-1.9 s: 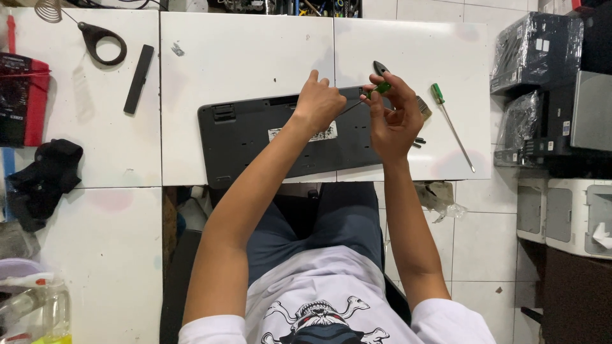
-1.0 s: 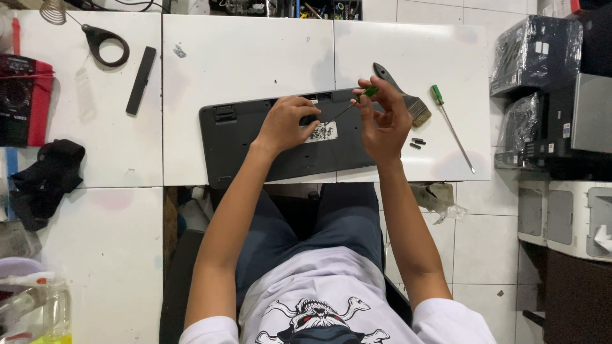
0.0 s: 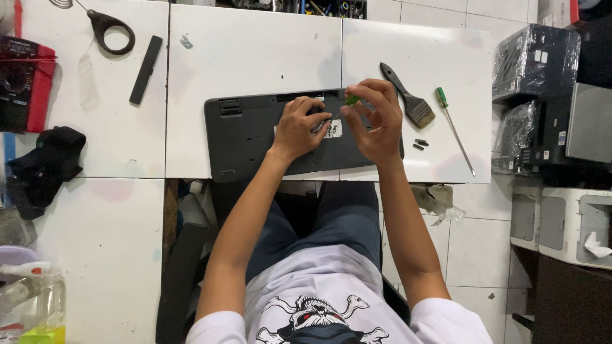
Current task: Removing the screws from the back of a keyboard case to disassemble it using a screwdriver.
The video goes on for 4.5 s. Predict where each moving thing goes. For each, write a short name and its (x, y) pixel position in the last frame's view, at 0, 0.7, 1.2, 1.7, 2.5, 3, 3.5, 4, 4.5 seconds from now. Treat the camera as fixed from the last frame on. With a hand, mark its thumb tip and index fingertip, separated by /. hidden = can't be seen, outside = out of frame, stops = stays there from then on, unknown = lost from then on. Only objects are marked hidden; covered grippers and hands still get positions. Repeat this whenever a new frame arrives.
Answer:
green-handled screwdriver with dark shaft: (345, 106) (350, 104) (352, 103) (351, 103) (375, 127) (389, 141) (449, 120) (439, 114) (436, 108)
left hand: (326, 124)/(327, 118) (326, 126)/(329, 118) (326, 126)/(329, 118) (325, 126)/(329, 118) (306, 139)/(312, 130) (303, 150)/(307, 139) stops
right hand: (345, 105)/(351, 85) (354, 95)/(362, 76) (357, 95)/(365, 76) (354, 96)/(362, 77) (379, 127)/(387, 106) (404, 136)/(414, 120) (470, 119)/(492, 107) (461, 110)/(478, 96) (452, 101)/(467, 88)

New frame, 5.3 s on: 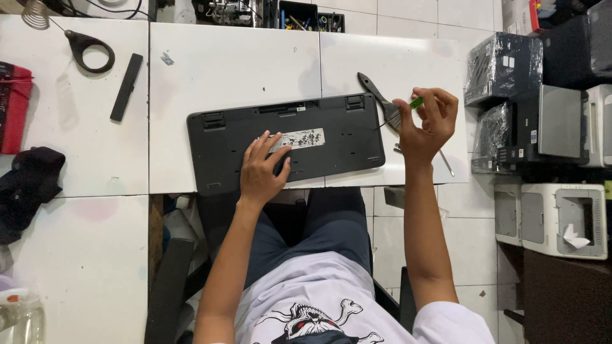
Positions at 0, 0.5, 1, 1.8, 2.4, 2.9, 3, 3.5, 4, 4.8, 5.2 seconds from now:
green-handled screwdriver with dark shaft: (404, 112) (408, 111) (412, 106) (449, 120) (425, 143) (424, 143) (423, 144) (413, 151) (405, 159) stops
left hand: (288, 159)/(291, 148) (358, 144)/(359, 132) (371, 133)/(373, 129) (373, 129)/(375, 127) (287, 83)/(282, 82) (285, 87)/(280, 85) (283, 87)/(279, 85) (348, 125)/(351, 115) (379, 159)/(378, 159) (379, 160)/(378, 160) (379, 166)/(378, 157)
right hand: (401, 96)/(418, 84) (414, 99)/(431, 89) (416, 98)/(437, 81) (487, 113)/(500, 102) (453, 137)/(461, 127) (452, 138)/(460, 128) (451, 138)/(459, 128) (440, 150)/(441, 144) (428, 162)/(428, 159) (425, 162)/(425, 161) (418, 149)/(429, 148)

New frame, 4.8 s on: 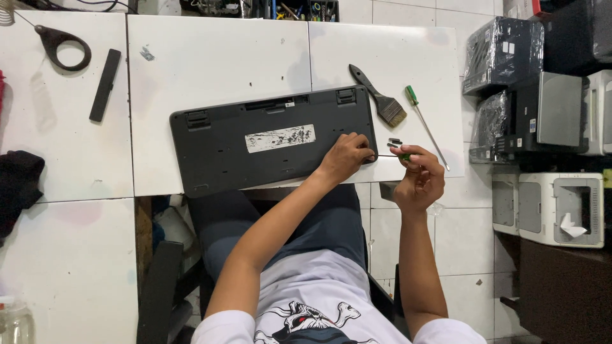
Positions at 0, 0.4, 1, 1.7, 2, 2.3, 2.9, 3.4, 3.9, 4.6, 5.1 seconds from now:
green-handled screwdriver with dark shaft: (393, 156) (396, 153) (397, 151) (398, 149) (405, 146) (409, 145) (418, 147) (425, 149) (401, 148) (353, 157) (343, 169)
left hand: (371, 155)/(370, 156) (370, 161)/(369, 153) (369, 161)/(368, 152) (369, 158)/(369, 153) (368, 156)/(368, 152) (368, 154)/(372, 151) (362, 152)/(366, 151) (275, 83)/(271, 82) (258, 88)/(258, 88) (308, 124)/(309, 122) (324, 169)/(328, 162)
right hand: (415, 160)/(415, 159) (408, 146)/(419, 146) (400, 143)/(412, 135) (417, 142)/(419, 130) (416, 137)/(426, 130) (425, 141)/(432, 128) (435, 142)/(455, 136) (450, 144)/(469, 138) (418, 142)/(431, 133) (366, 154)/(374, 145) (344, 167)/(357, 167)

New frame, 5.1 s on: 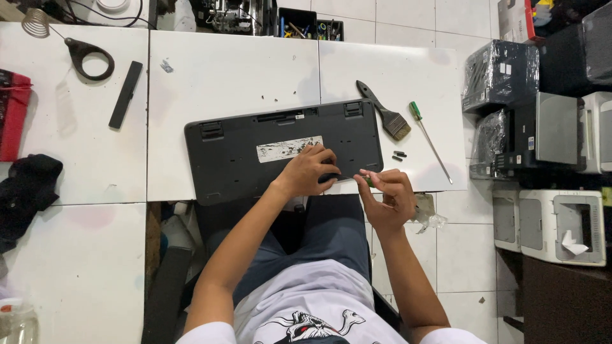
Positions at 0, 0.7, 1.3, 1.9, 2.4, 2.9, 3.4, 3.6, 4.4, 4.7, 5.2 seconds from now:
green-handled screwdriver with dark shaft: (356, 179) (357, 178) (363, 175) (367, 172) (371, 171) (403, 172) (376, 171) (352, 177) (312, 184) (300, 185) (300, 185)
left hand: (334, 180)/(337, 173) (334, 178)/(334, 172) (332, 178)/(333, 171) (333, 178)/(331, 169) (328, 176)/(330, 169) (331, 172)/(329, 167) (279, 100)/(276, 102) (275, 99)/(273, 101) (296, 168)/(297, 158) (293, 186)/(294, 180) (292, 183)/(293, 180)
right hand: (356, 177)/(369, 176) (356, 175)/(365, 170) (365, 168)/(372, 162) (369, 168)/(379, 157) (377, 167)/(384, 155) (420, 172)/(434, 162) (394, 170)/(405, 161) (363, 175)/(370, 165) (317, 183)/(317, 175) (302, 187)/(299, 182) (298, 193)/(306, 192)

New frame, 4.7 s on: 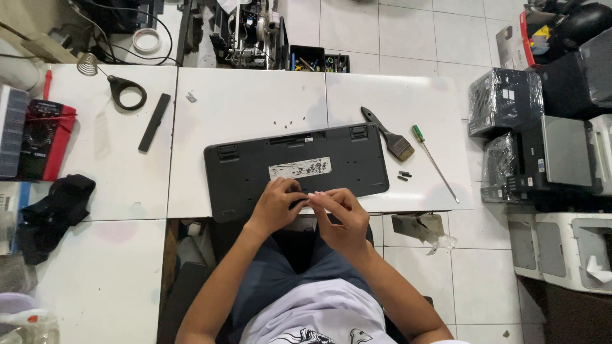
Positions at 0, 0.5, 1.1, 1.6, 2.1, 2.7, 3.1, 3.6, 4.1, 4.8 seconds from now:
green-handled screwdriver with dark shaft: (311, 199) (311, 199) (318, 196) (314, 194) (316, 193) (321, 191) (325, 196) (330, 195) (346, 192) (284, 196)
left hand: (304, 203)/(305, 198) (303, 202)/(304, 198) (306, 199)/(305, 198) (306, 200)/(304, 199) (306, 198)/(304, 197) (304, 198)/(302, 196) (305, 199)/(302, 193) (304, 197)/(302, 194) (275, 126)/(271, 130) (274, 148)/(273, 146)
right hand: (312, 201)/(310, 196) (308, 206)/(316, 205) (319, 199)/(323, 196) (312, 197)/(313, 190) (317, 196)/(316, 183) (321, 200)/(326, 192) (320, 199)/(331, 195) (336, 203)/(348, 196) (366, 193)/(381, 187) (295, 197)/(301, 186)

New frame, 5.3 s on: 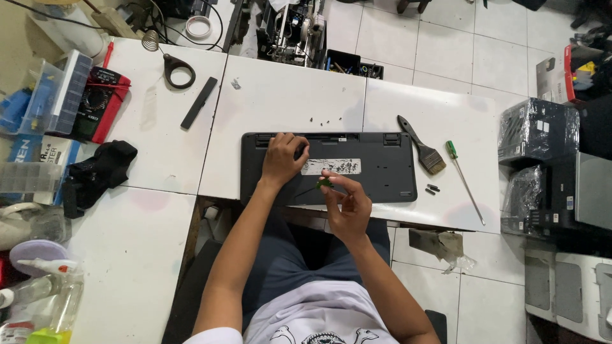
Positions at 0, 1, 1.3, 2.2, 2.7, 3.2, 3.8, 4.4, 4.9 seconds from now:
green-handled screwdriver with dark shaft: (316, 187) (302, 187) (296, 189) (300, 196) (368, 189) (371, 192) (369, 193) stops
left hand: (307, 149)/(306, 146) (289, 191)/(292, 183) (286, 200)/(286, 197) (294, 198)/(289, 193) (297, 202)/(288, 196) (296, 203)/(289, 192) (292, 199)/(288, 194) (298, 197)/(285, 191) (293, 196)/(292, 196)
right hand: (324, 188)/(330, 178) (300, 190)/(305, 185) (299, 195)/(297, 182) (300, 199)/(298, 191) (384, 193)/(397, 179) (389, 195)/(403, 182) (386, 195)/(399, 184) (385, 197)/(398, 185) (381, 197)/(393, 184)

